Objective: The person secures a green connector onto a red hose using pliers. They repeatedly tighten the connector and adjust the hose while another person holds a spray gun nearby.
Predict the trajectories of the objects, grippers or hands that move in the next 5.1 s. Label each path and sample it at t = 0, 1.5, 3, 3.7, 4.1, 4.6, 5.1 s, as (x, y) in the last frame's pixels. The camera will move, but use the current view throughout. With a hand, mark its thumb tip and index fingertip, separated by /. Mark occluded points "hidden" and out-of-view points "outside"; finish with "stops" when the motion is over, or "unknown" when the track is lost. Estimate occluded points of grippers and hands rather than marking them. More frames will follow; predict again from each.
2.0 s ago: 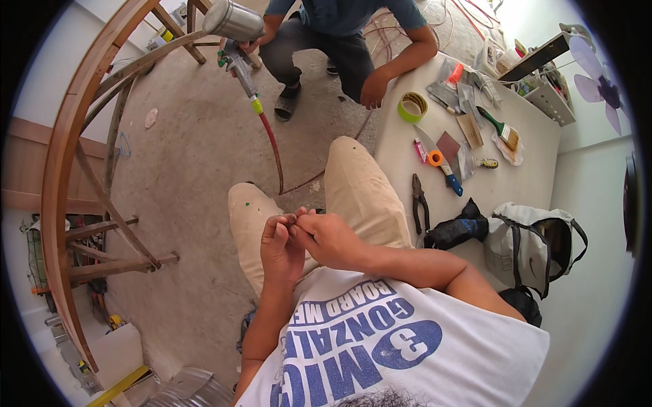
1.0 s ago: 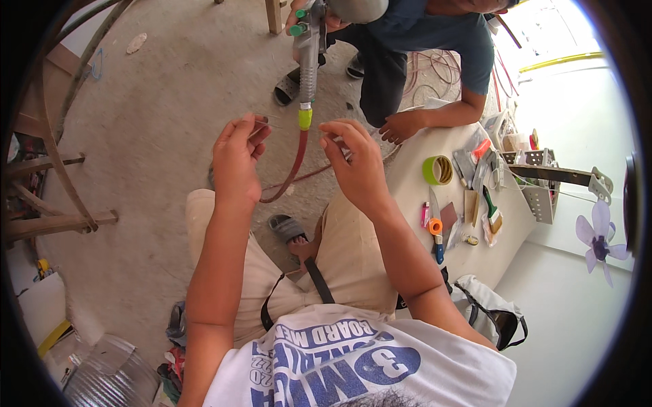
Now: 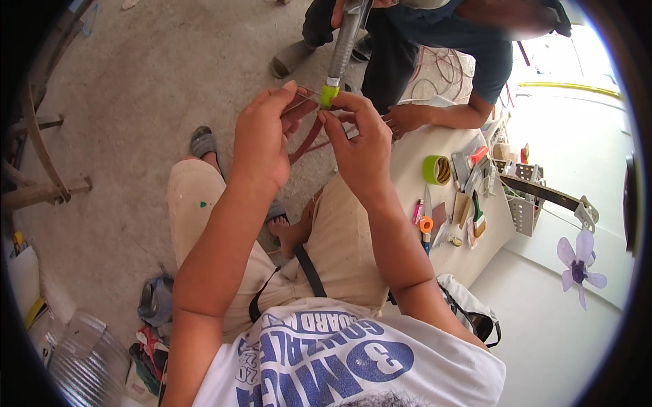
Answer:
red hose with green connector: (327, 98) (323, 98) (314, 96) stops
short thin metal wire: (305, 98) (329, 103) hidden (321, 100) stops
left hand: (289, 84)/(298, 89) (329, 113)/(312, 86) (315, 110)/(310, 90) (293, 93)/(318, 89) (306, 100)/(318, 88) (304, 91)/(322, 91) (297, 88)/(321, 84)
right hand: (323, 116)/(334, 100) (348, 113)/(348, 104) (336, 122)/(329, 108) (337, 114)/(340, 106) (336, 120)/(337, 108) (337, 118)/(342, 107) (342, 118)/(345, 107)

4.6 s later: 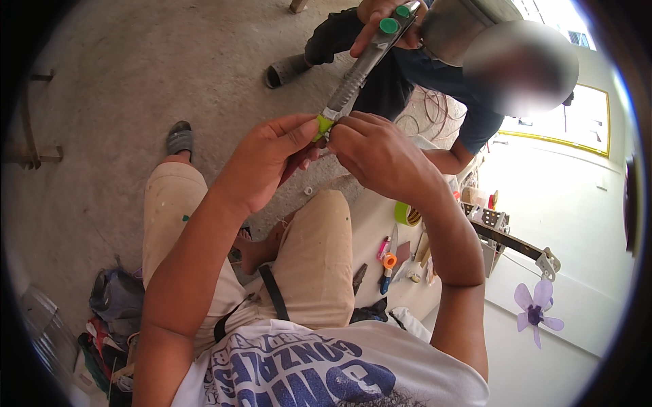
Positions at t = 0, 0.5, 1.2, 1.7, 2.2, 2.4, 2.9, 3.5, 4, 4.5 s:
red hose with green connector: (322, 126) (324, 130) (326, 118) (325, 113) (315, 105) (316, 99) (310, 121) (307, 130) (316, 136) (305, 121)
short thin metal wire: (325, 136) (321, 133) (328, 129) (334, 123) (324, 116) (325, 111) (310, 125) (312, 146) (316, 158) (312, 133)
left hand: (311, 122)/(327, 125) (307, 119)/(329, 118) (320, 124)/(326, 123) (321, 133)/(323, 112) (309, 126)/(306, 100) (310, 116)/(307, 91) (296, 104)/(314, 108) (295, 119)/(315, 134) (304, 125)/(318, 140) (289, 109)/(312, 119)
right hand: (335, 156)/(343, 147) (341, 157)/(346, 147) (335, 126)/(350, 124) (342, 79)/(347, 98) (327, 68)/(328, 82) (331, 62)/(327, 77) (324, 124)/(318, 131) (335, 156)/(341, 149) (336, 158)/(340, 154) (329, 146)/(328, 158)

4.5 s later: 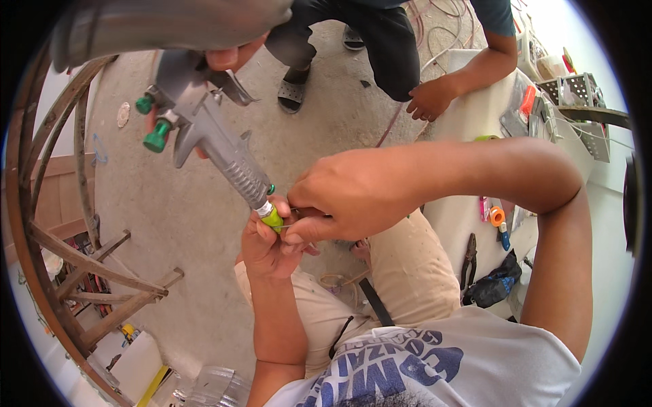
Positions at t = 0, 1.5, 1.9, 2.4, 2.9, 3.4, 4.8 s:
black-handled pliers: (470, 260) (470, 260) (470, 260) (470, 260) hidden hidden (454, 221)
red hose with green connector: (272, 219) (269, 209) (270, 212) (271, 207) (263, 204) (265, 207) (246, 210)
short thin metal wire: (284, 226) (284, 210) (280, 211) (293, 202) (285, 199) (282, 202) hidden
left hand: (248, 231)/(281, 205) (264, 223)/(268, 194) (259, 226)/(277, 193) (265, 216)/(280, 199) (258, 212)/(258, 183) (258, 217)/(264, 188) (237, 221)/(246, 205)
right hand: (298, 237)/(326, 219) (298, 211)/(314, 208) (288, 205)/(304, 223) (291, 191)/(292, 197) (284, 191)/(287, 193) (281, 189)/(280, 197) (456, 253)/(448, 223)

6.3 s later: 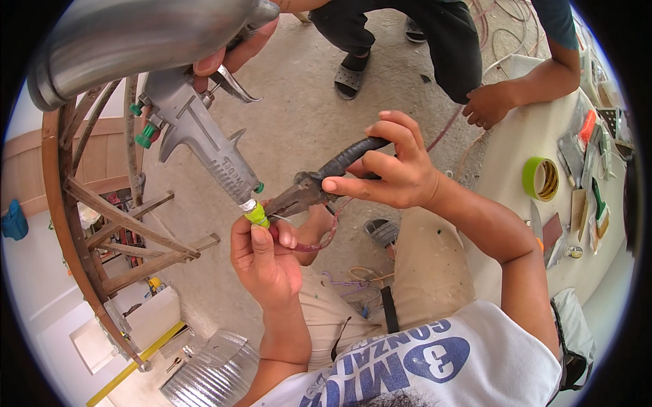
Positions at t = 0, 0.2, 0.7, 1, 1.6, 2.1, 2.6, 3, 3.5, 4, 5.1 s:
black-handled pliers: (318, 184) (318, 184) (322, 184) (326, 182) (326, 182) (327, 183) (331, 188) (317, 201) (310, 214) (305, 209) (298, 242)
red hose with green connector: (258, 216) (257, 216) (254, 216) (256, 214) (255, 212) (254, 212) (260, 209) (241, 203) (236, 203) (241, 202) (249, 210)
short thin metal wire: (275, 217) (274, 217) (273, 218) (275, 216) (272, 214) (271, 215) (270, 211) (250, 205) (245, 203) (253, 207) (261, 215)
left hand: (251, 234)/(257, 211) (252, 235)/(259, 209) (248, 230)/(260, 202) (248, 229)/(258, 202) (244, 227)/(256, 202) (244, 227)/(257, 202) (242, 218)/(252, 191) (223, 215)/(237, 185) (218, 215)/(233, 190) (223, 212)/(235, 182) (241, 227)/(248, 209)
right hand: (354, 169)/(323, 184) (352, 173)/(325, 177) (350, 164)/(320, 174) (351, 167)/(321, 174) (359, 166)/(328, 156) (356, 172)/(328, 172) (361, 169)/(342, 150) (353, 186)/(338, 169) (364, 216)/(349, 192) (341, 225)/(363, 218) (369, 177)/(322, 186)

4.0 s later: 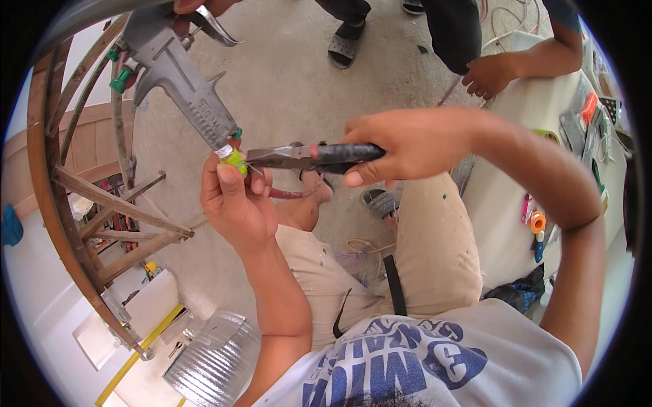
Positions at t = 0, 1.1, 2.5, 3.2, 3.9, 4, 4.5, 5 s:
black-handled pliers: (314, 156) (328, 145) (368, 122) (328, 146) (328, 138) (326, 141) (321, 176) (371, 157)
red hose with green connector: (235, 162) (245, 169) (242, 163) (242, 170) (239, 159) (238, 156) (238, 149) (241, 159)
short thin metal wire: (250, 166) (259, 172) (260, 162) (253, 170) (249, 158) (248, 156) (246, 155) (262, 158)
left hand: (215, 173)/(229, 142) (236, 188)/(243, 169) (230, 183)/(237, 159) (230, 189)/(238, 163) (223, 179)/(229, 145) (224, 176)/(228, 143) (225, 170)/(230, 139) (227, 176)/(237, 141)
right hand: (348, 183)/(369, 177) (377, 132)/(329, 136) (396, 138)/(359, 112) (370, 142)/(328, 139) (379, 129)/(364, 109) (376, 142)/(361, 121) (360, 224)/(370, 228) (379, 195)/(362, 155)

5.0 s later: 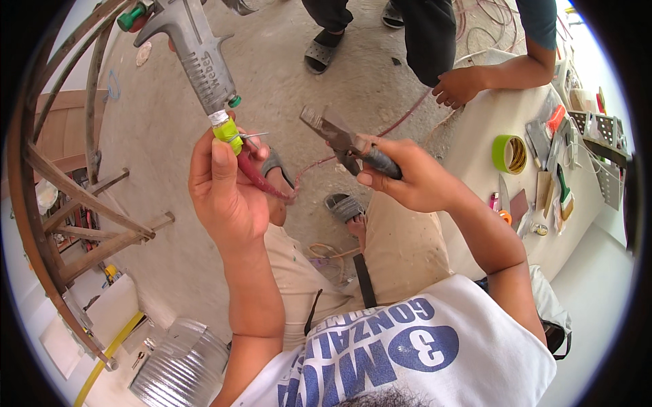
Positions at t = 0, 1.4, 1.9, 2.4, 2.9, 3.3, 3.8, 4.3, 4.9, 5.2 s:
black-handled pliers: (351, 146) (320, 130) (317, 132) (312, 134) (310, 150) (302, 161) (362, 174) (381, 160) (373, 172) (341, 203)
red hose with green connector: (227, 134) (230, 132) (229, 132) (232, 125) (224, 122) (221, 125) (234, 137) (277, 148) (274, 142) (280, 131)
short thin metal wire: (249, 135) (244, 136) (243, 136) (241, 126) (236, 126) (234, 129) (253, 141) (294, 152) (289, 143) (298, 135)
left hand: (213, 149)/(225, 117) (214, 150)/(232, 115) (214, 153)/(229, 114) (218, 138)/(228, 101) (211, 141)/(222, 101) (206, 141)/(222, 103) (211, 148)/(233, 111) (256, 162)/(286, 132) (263, 153)/(289, 122) (270, 143)/(292, 116)
right hand: (359, 181)/(342, 144) (368, 142)/(339, 112) (361, 142)/(343, 109) (358, 145)/(356, 127) (343, 196)/(349, 185) (327, 208)/(341, 221) (374, 212)/(350, 195) (380, 195)/(361, 175) (374, 221)/(373, 213) (343, 244)/(348, 212)

